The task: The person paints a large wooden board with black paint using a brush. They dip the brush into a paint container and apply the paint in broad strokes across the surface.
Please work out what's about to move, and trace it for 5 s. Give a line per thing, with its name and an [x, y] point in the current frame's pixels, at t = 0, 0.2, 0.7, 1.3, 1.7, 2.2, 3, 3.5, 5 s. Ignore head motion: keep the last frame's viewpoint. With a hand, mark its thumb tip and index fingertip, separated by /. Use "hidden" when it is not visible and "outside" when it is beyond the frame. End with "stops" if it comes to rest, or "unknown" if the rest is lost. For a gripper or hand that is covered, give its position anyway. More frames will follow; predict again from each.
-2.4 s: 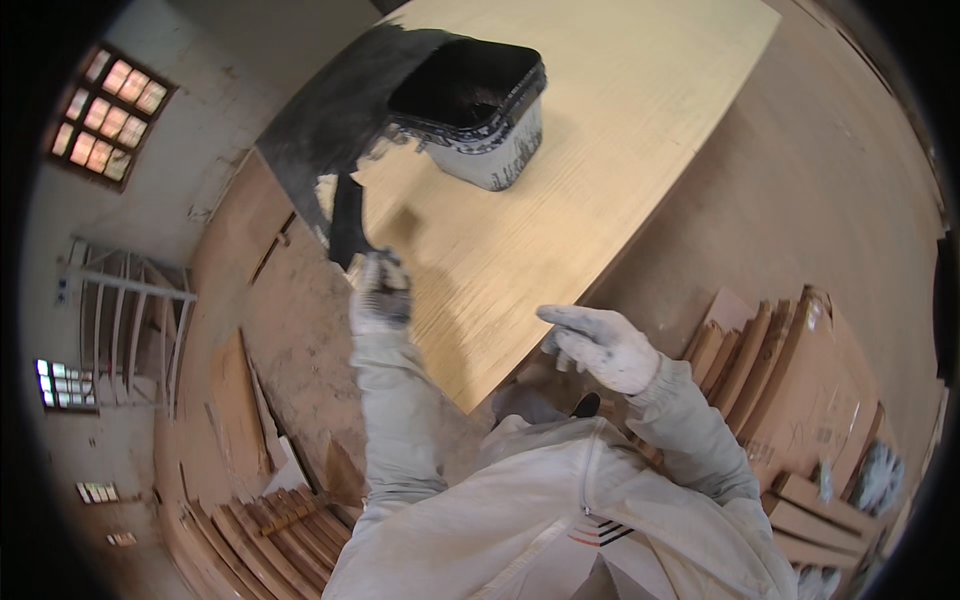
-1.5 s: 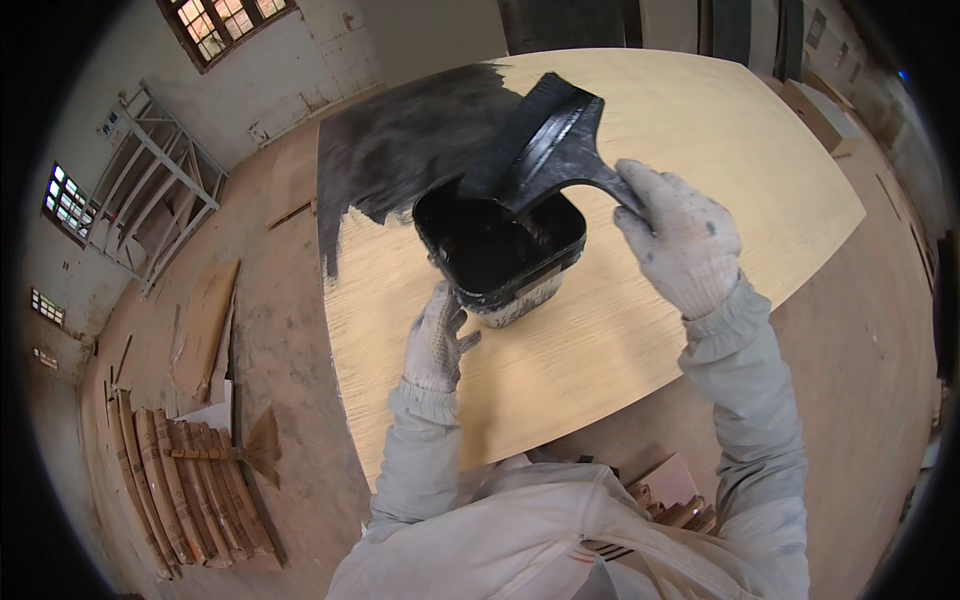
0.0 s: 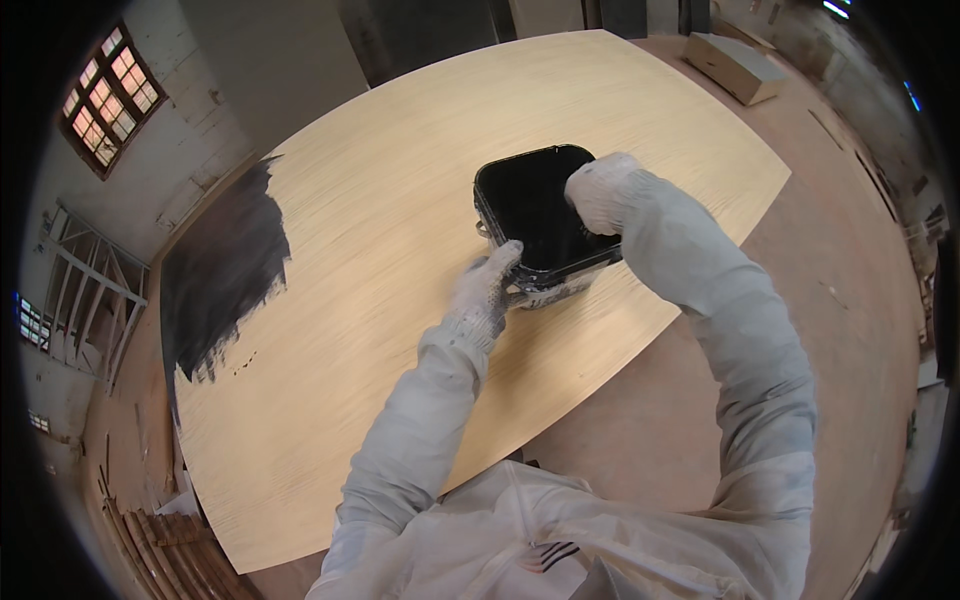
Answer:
wide black paint brush: hidden hidden [607, 180] [581, 73] [283, 311] [246, 494] [279, 527] [248, 416] [223, 380]
square paint bucket: [546, 228] [567, 217] [574, 210] [489, 277] stops
left hand: [509, 247]/[517, 255] [544, 226]/[548, 236] [548, 222]/[550, 234] [304, 467]/[294, 460] [277, 560]/[266, 558] [293, 582]/[288, 580] outside outside outside
right hand: [606, 212]/[591, 204] [612, 210]/[607, 204] [650, 179]/[632, 161] [650, 114]/[633, 74] [310, 328]/[310, 301] [268, 501]/[259, 483] [313, 528]/[295, 514] [268, 435]/[262, 415] [238, 371]/[229, 359]

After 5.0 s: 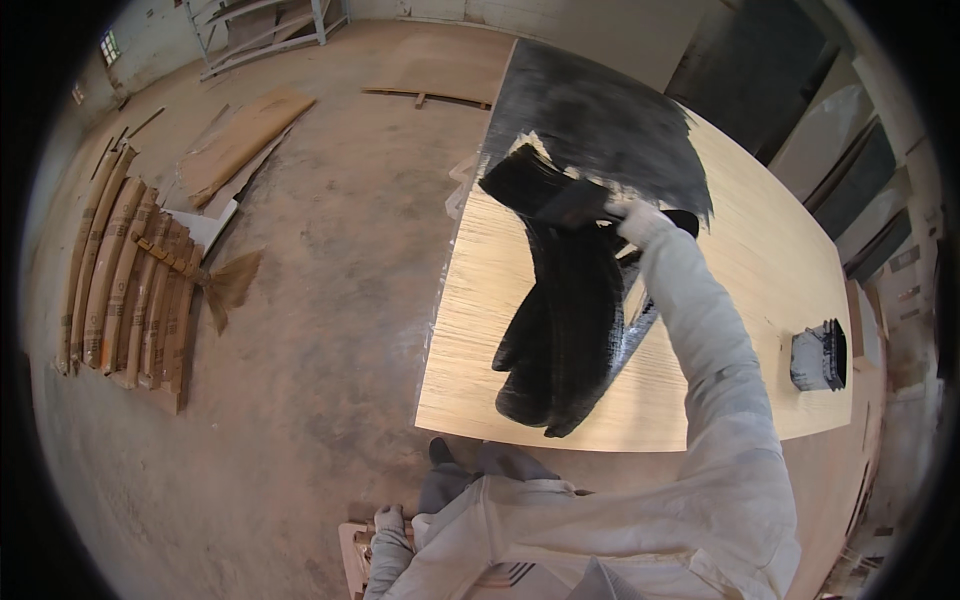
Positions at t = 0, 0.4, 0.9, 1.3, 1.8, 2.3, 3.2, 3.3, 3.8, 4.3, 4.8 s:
wide black paint brush: [574, 204] [617, 223] [546, 224] [524, 290] [523, 204] [508, 187] [457, 377] [464, 364] [475, 364] [524, 355] [539, 393]
left hand: [398, 501]/[399, 505] [402, 493]/[399, 494] [402, 501]/[402, 503] [415, 524]/[412, 525] [415, 520]/[414, 521] [441, 541]/[441, 543] [470, 513]/[473, 513] [469, 514]/[471, 514] [486, 527]/[487, 526] [521, 537]/[520, 535] [530, 547]/[529, 546]
right hand: [628, 226]/[611, 203] [646, 246]/[639, 225] [599, 235]/[574, 215] [591, 288]/[558, 271] [567, 205]/[552, 187] [553, 188]/[537, 170] [510, 387]/[495, 361] [517, 368]/[501, 342] [535, 363]/[516, 336] [568, 310]/[538, 319] [557, 340]/[534, 355]

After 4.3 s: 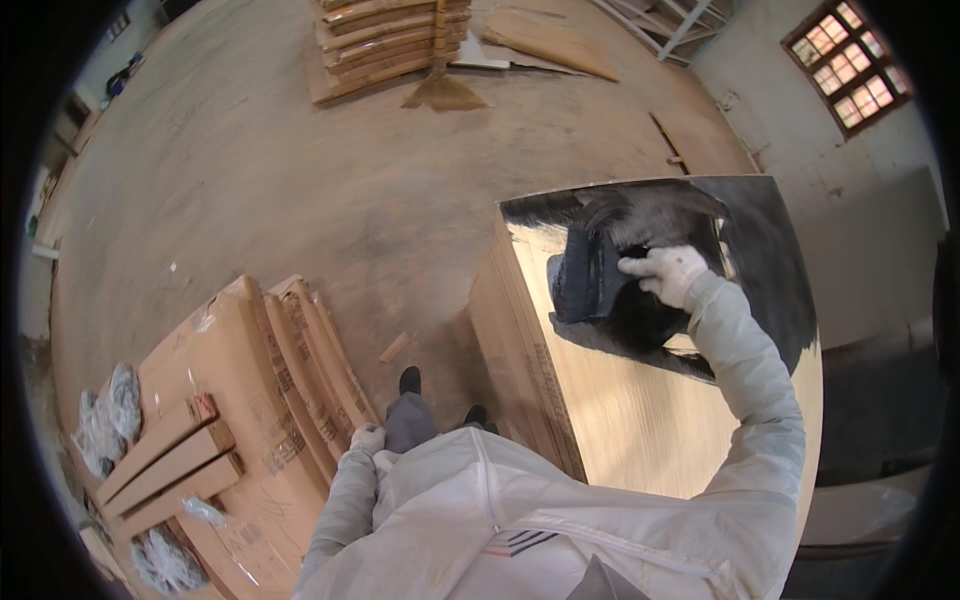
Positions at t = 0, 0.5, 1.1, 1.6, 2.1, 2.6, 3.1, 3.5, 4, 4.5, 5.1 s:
wide black paint brush: [588, 273] [568, 302] [565, 294] [571, 348] [594, 339] [594, 411] [621, 384] [626, 379] [558, 251] [604, 258] [646, 326]
left hand: [382, 428]/[381, 429] [375, 443]/[374, 444] [373, 441]/[373, 443] [382, 440]/[381, 440] [384, 439]/[382, 441] [377, 419]/[375, 420] [382, 410]/[380, 411] [377, 414]/[376, 414] [378, 407]/[376, 407] [371, 384]/[372, 386] [427, 257]/[435, 250]
right hand: [644, 280]/[623, 262] [622, 281]/[598, 273] [627, 270]/[594, 265] [631, 332]/[605, 335] [652, 338]/[624, 337] [650, 411]/[626, 411] [672, 377]/[652, 374] [684, 370]/[655, 366] [583, 243]/[578, 226] [658, 260]/[631, 245] [630, 378]/[649, 353]

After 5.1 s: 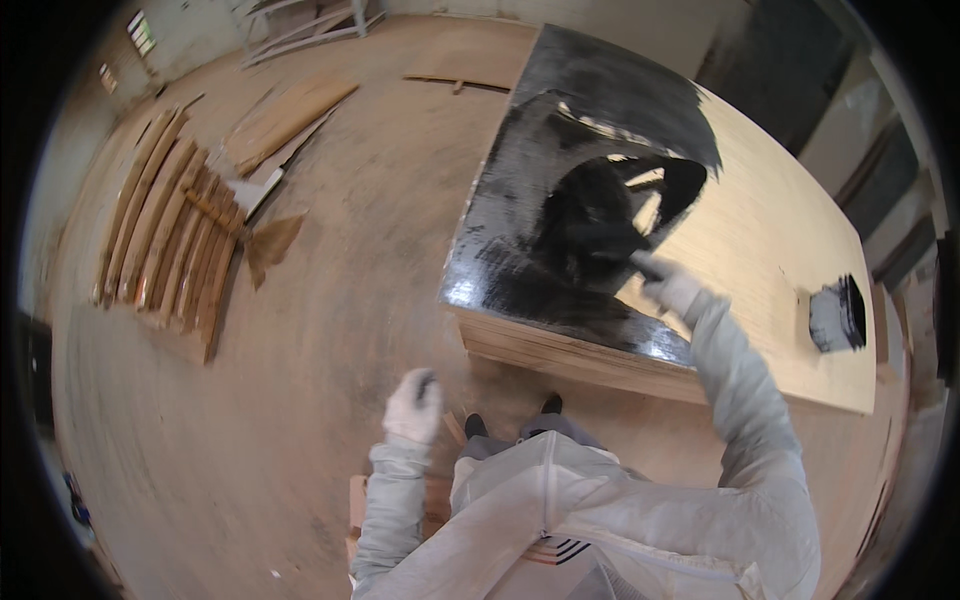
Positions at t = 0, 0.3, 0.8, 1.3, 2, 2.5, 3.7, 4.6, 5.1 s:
wide black paint brush: [612, 244] [547, 288] [559, 222] [563, 160] [555, 113] [525, 129] hidden hidden [683, 171]
left hand: [437, 386]/[434, 375] [551, 377]/[537, 323] [524, 240]/[531, 219] [536, 155]/[541, 147] [528, 106]/[531, 99] [498, 124]/[502, 117] unknown
right hand: [643, 289]/[632, 257] [546, 329]/[546, 302] [602, 341]/[582, 305] [712, 409]/[698, 391] [700, 447]/[691, 434] [691, 445]/[683, 433] [712, 465]/[703, 452] [787, 409]/[789, 412] [801, 403]/[803, 414]

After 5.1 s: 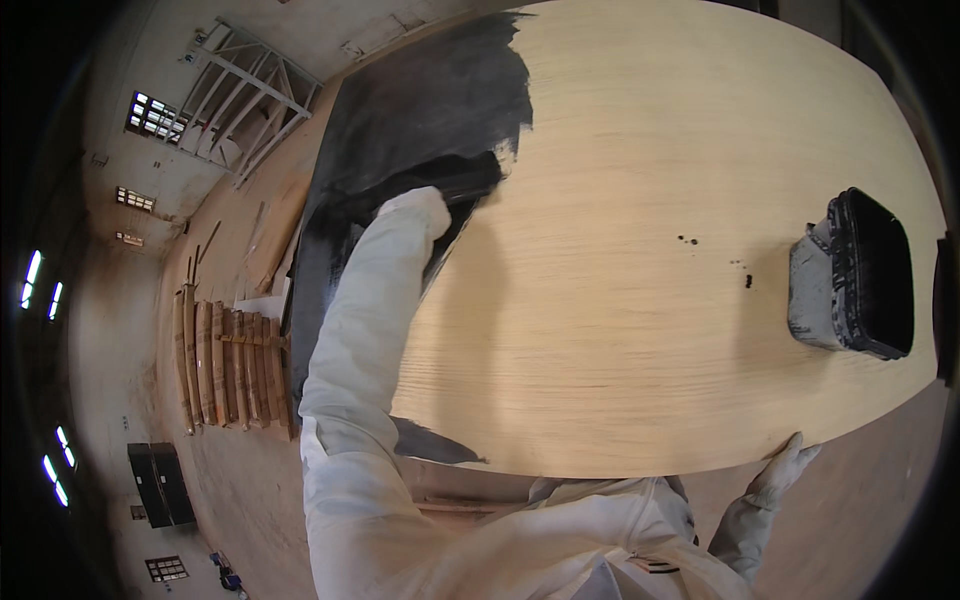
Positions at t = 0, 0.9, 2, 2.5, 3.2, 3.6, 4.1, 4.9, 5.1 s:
wide black paint brush: [459, 186] [512, 189] [377, 236] [390, 248] [402, 298] [377, 292] [393, 327] [383, 318] [398, 269]
left hand: [426, 207]/[424, 201] [474, 201]/[471, 199] [365, 257]/[362, 252] [362, 266]/[360, 258] [378, 315]/[373, 311] [356, 319]/[355, 303] [364, 360]/[361, 345] [369, 346]/[362, 338] [377, 295]/[374, 277]

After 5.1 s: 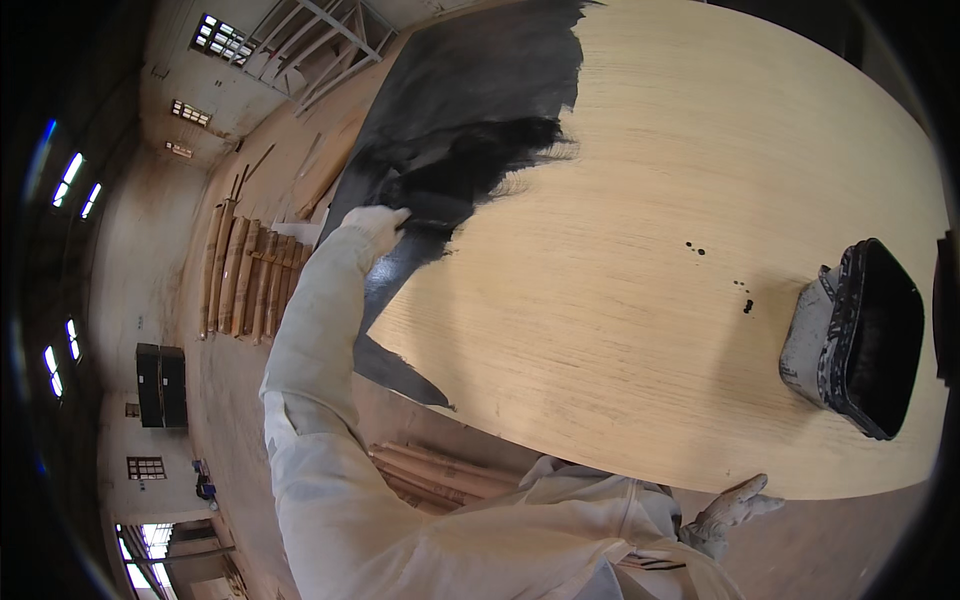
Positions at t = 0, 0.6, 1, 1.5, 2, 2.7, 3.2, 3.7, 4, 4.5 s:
wide black paint brush: [429, 213] [437, 188] [530, 156] [550, 144] [557, 124] [536, 174] [536, 177] [537, 212] [523, 209] [517, 196]
left hand: [403, 232]/[405, 216] [397, 199]/[416, 184] [477, 154]/[499, 145] [502, 125]/[529, 124] [508, 111]/[534, 110] [484, 141]/[517, 144] [490, 172]/[513, 164] [484, 207]/[500, 193] [480, 209]/[477, 210] [496, 213]/[487, 214]

